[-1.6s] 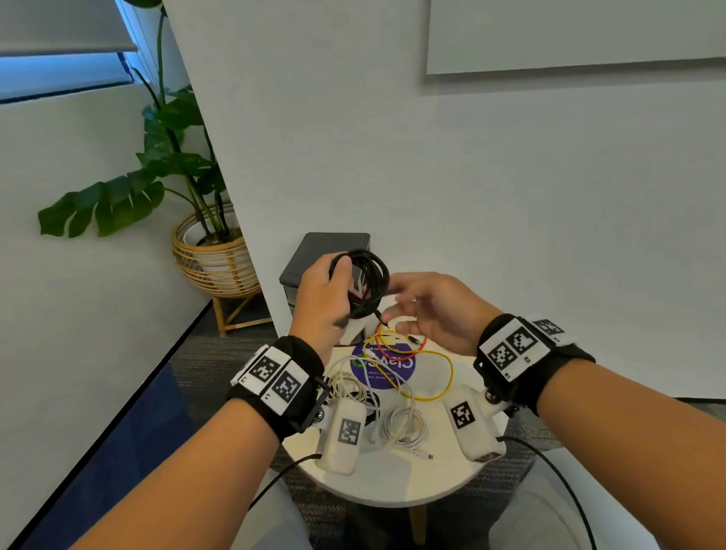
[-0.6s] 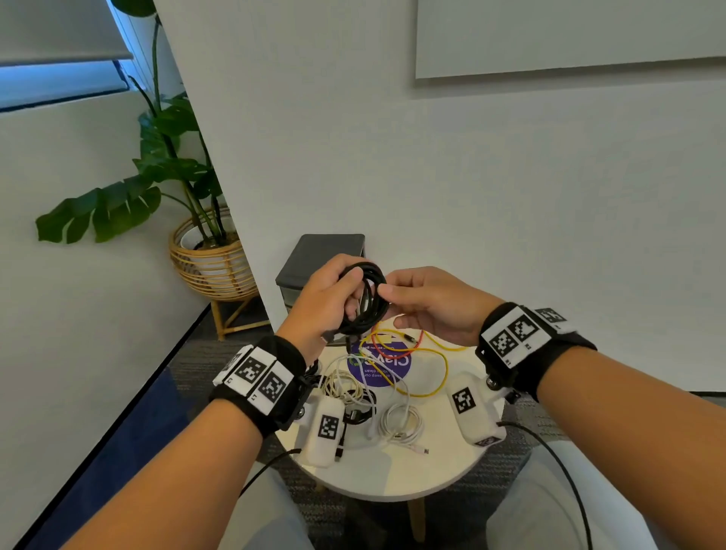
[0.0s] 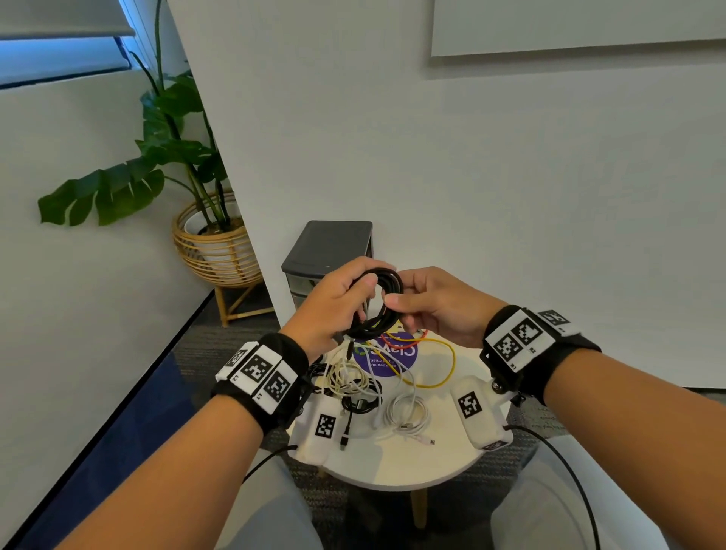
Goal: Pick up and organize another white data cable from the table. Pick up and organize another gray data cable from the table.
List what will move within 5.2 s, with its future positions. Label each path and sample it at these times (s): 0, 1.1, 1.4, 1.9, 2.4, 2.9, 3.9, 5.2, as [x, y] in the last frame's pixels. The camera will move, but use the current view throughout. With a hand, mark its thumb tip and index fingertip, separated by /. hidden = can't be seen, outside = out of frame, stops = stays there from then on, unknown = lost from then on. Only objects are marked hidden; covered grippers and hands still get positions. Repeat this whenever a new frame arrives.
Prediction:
thick black coiled cable: [378, 304] [445, 387] [443, 391] [443, 401] stops
light gray data cable: [358, 365] [369, 367] [367, 346] [386, 232] [345, 174] [351, 169] [373, 217] [353, 188]
left hand: [369, 275]/[392, 264] [365, 357]/[372, 360] [369, 344]/[373, 351] [369, 232]/[394, 227] [313, 188]/[312, 170] [306, 199]/[327, 217] [366, 203]/[399, 221] [351, 145]/[388, 177]
right hand: [385, 301]/[378, 300] [457, 384]/[459, 388] [450, 385]/[461, 386] [427, 336]/[386, 323] [385, 197]/[375, 234] [405, 165]/[393, 185] [383, 183]/[401, 202] [377, 144]/[387, 175]

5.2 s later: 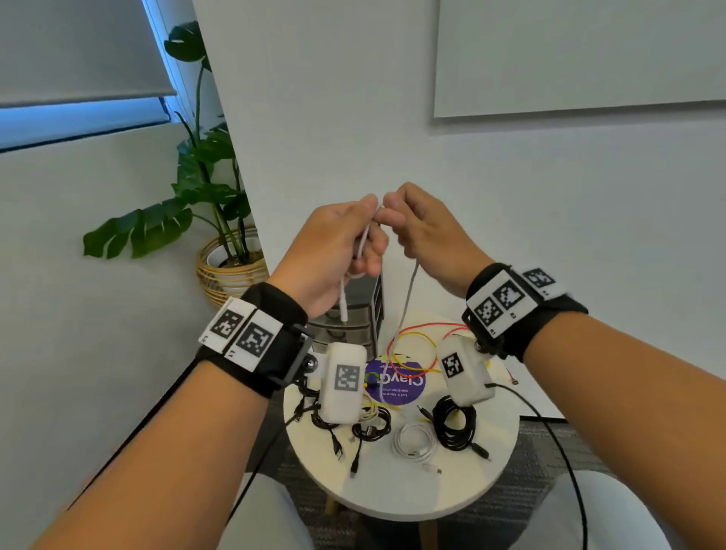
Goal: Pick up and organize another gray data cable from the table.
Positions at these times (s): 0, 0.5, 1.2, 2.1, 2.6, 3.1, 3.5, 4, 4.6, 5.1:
light gray data cable: [366, 232] [359, 253] [320, 218] [350, 258] [346, 251] [298, 237] [301, 230] [322, 256] [374, 304] [388, 318]
yellow data cable: [412, 354] [412, 354] [412, 354] [390, 346] [382, 358] [448, 307] [429, 324] [411, 358] stops
left hand: [365, 197]/[396, 222] [350, 221]/[386, 242] [313, 164]/[325, 147] [355, 258]/[343, 278] [352, 249]/[352, 271] [299, 230]/[297, 252] [307, 222]/[310, 243] [331, 251]/[339, 265] [380, 302]/[392, 313] [387, 299]/[409, 325]
right hand: [386, 194]/[395, 219] [393, 179]/[389, 216] [318, 292]/[319, 302] [399, 307]/[380, 296] [389, 348]/[387, 360] [454, 287]/[438, 290] [438, 325]/[437, 325] [452, 320]/[453, 325] [395, 319]/[391, 296] [407, 313]/[404, 312]

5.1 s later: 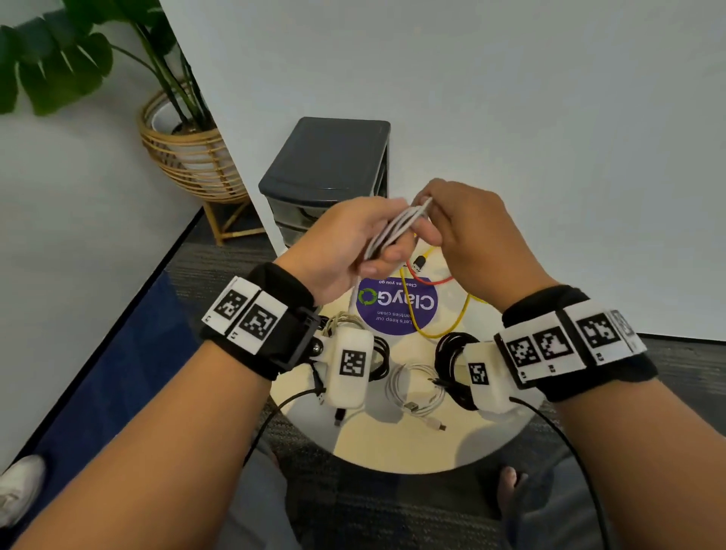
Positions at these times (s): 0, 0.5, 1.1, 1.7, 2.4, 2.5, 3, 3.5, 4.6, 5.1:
light gray data cable: [397, 227] [353, 204] [396, 224] [402, 248] [416, 235] [417, 235] [415, 229] [412, 227] [409, 242] [408, 247]
left hand: [398, 199]/[430, 242] [345, 151]/[373, 146] [396, 200]/[414, 247] [390, 214]/[393, 222] [394, 210]/[406, 218] [398, 211]/[408, 219] [392, 203]/[405, 210] [398, 200]/[401, 208] [382, 231]/[399, 214] [379, 244]/[379, 235]
right hand: [427, 219]/[422, 217] [388, 223]/[384, 233] [393, 232]/[392, 201] [418, 218]/[406, 219] [414, 233]/[407, 213] [413, 239]/[410, 210] [411, 223]/[427, 186] [413, 221]/[430, 193] [426, 231]/[420, 227] [426, 240]/[411, 230]

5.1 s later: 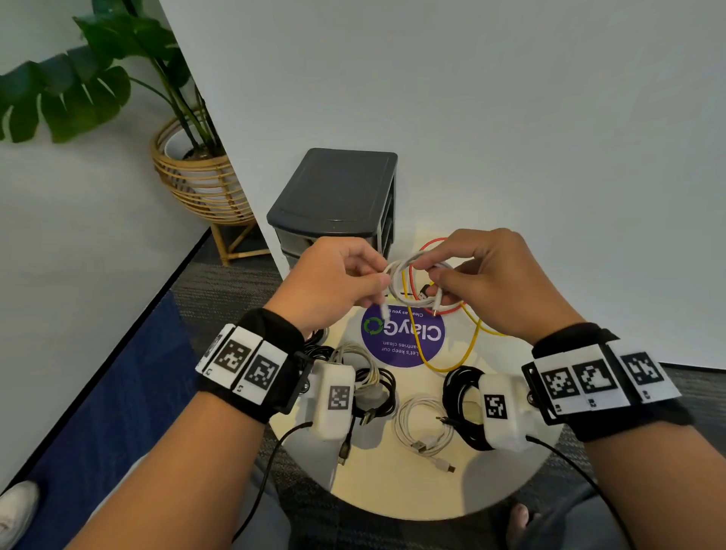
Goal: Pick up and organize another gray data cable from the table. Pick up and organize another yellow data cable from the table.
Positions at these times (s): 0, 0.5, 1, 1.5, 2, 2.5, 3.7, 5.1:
light gray data cable: [415, 280] [420, 267] [417, 263] [412, 240] [411, 231] [394, 298] [387, 329] [386, 334]
left hand: [386, 277]/[386, 268] [408, 262]/[416, 221] [407, 262]/[411, 230] [406, 247]/[400, 211] [390, 224]/[397, 210] [387, 284]/[398, 271] [376, 307]/[376, 296] [373, 108]/[384, 159]
right hand: [433, 274]/[419, 264] [438, 260]/[426, 250] [454, 226]/[435, 233] [416, 271]/[409, 258] [417, 266]/[411, 272] [423, 269]/[411, 255] [416, 297]/[398, 293] unknown

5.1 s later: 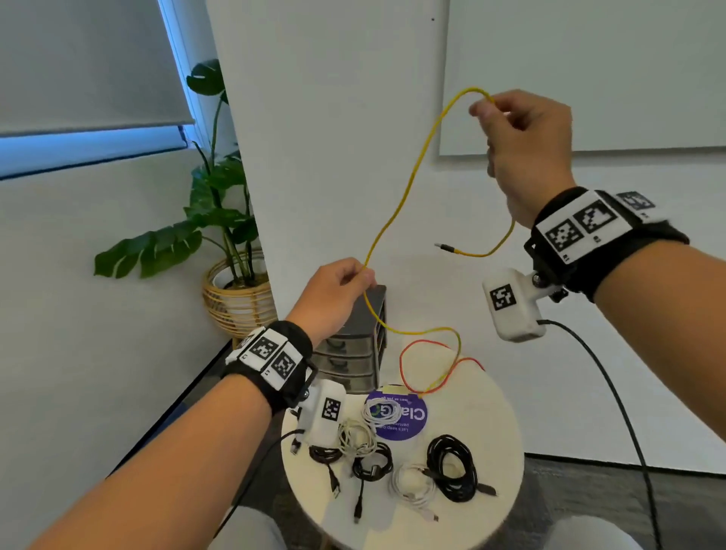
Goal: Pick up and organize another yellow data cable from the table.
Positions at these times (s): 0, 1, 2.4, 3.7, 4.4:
yellow data cable: [403, 198] [390, 254] [393, 238] [387, 242] [375, 264]
red data cable: [429, 363] [411, 341] [404, 313] [400, 326] [400, 326]
left hand: [370, 269]/[375, 290] [372, 258]/[390, 273] [344, 251]/[365, 266] [369, 241]/[388, 255] [328, 227]/[362, 237]
right hand: [477, 103]/[468, 118] [411, 359]/[419, 348] [443, 283]/[445, 286] [381, 249]/[372, 252] [418, 272]/[422, 293]

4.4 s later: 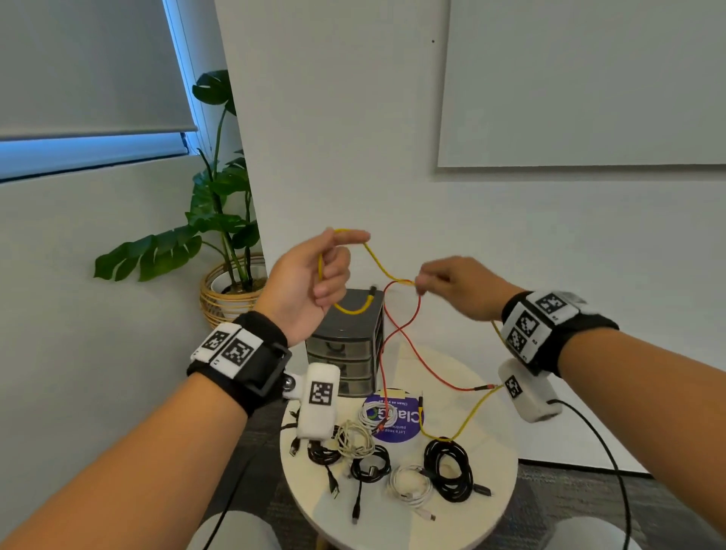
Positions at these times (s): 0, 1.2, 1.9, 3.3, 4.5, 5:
yellow data cable: [381, 266] [358, 252] [350, 260] [366, 296] [395, 349] [395, 361]
left hand: [336, 233]/[367, 243] [353, 228]/[376, 250] [349, 226]/[369, 241] [372, 269]/[392, 301] [387, 322]/[400, 316] [387, 332]/[399, 330]
right hand: [418, 278]/[422, 297] [371, 257]/[378, 274] [369, 283]/[384, 305] [394, 276]/[402, 281] [399, 337]/[401, 318] [400, 349]/[403, 334]

